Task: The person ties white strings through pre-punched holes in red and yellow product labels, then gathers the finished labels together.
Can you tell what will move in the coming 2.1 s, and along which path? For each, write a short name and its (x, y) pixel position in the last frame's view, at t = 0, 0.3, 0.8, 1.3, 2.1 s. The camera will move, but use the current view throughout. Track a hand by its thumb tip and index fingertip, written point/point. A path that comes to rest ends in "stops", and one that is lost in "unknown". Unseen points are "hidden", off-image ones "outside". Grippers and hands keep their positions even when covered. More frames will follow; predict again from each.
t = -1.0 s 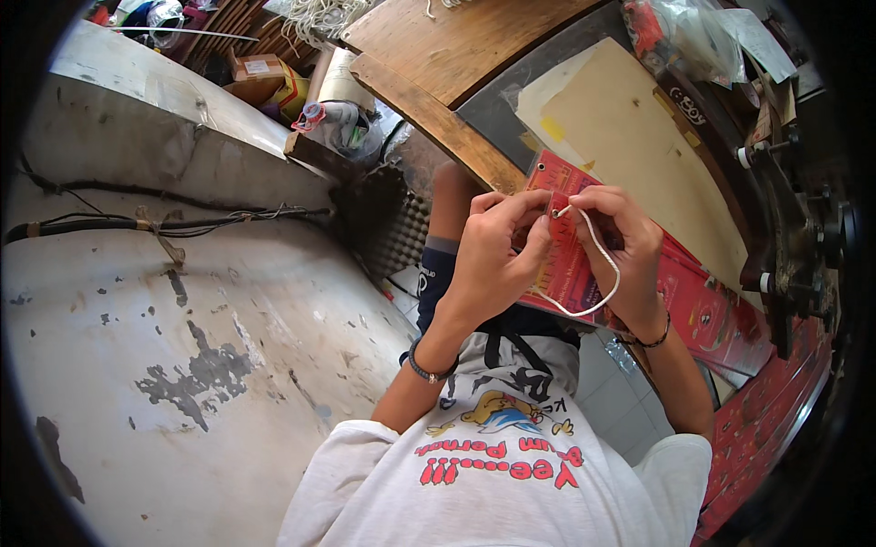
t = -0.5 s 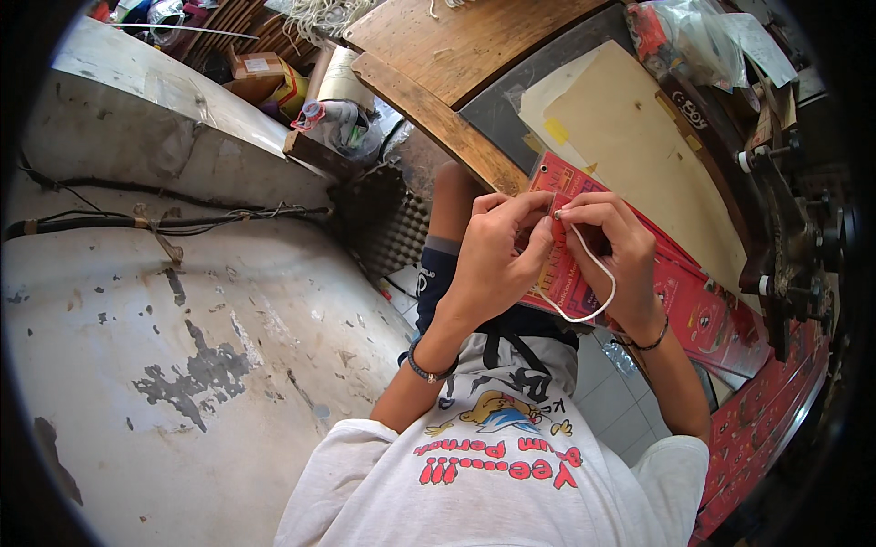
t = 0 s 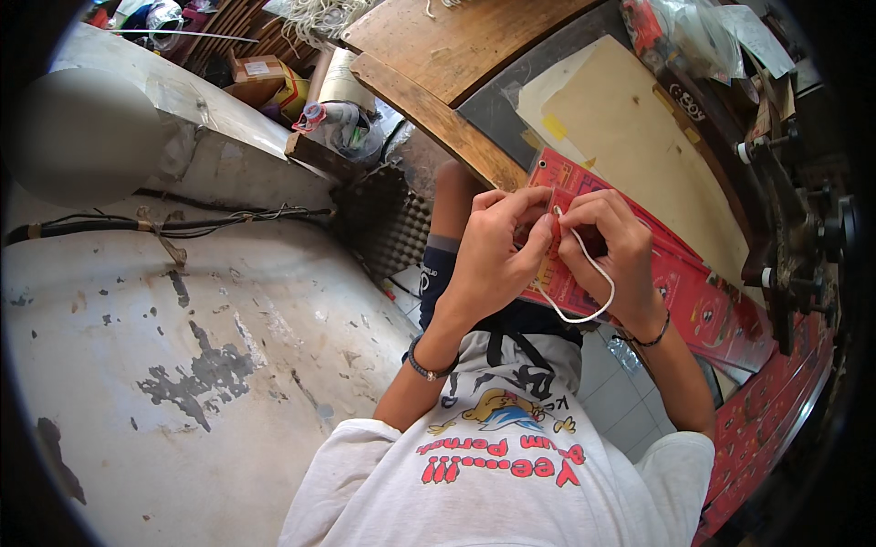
right hand: (566, 233)/(574, 222) (566, 233)/(574, 220) (565, 235)/(572, 222) (576, 211)/(579, 199) (584, 214)/(586, 198)

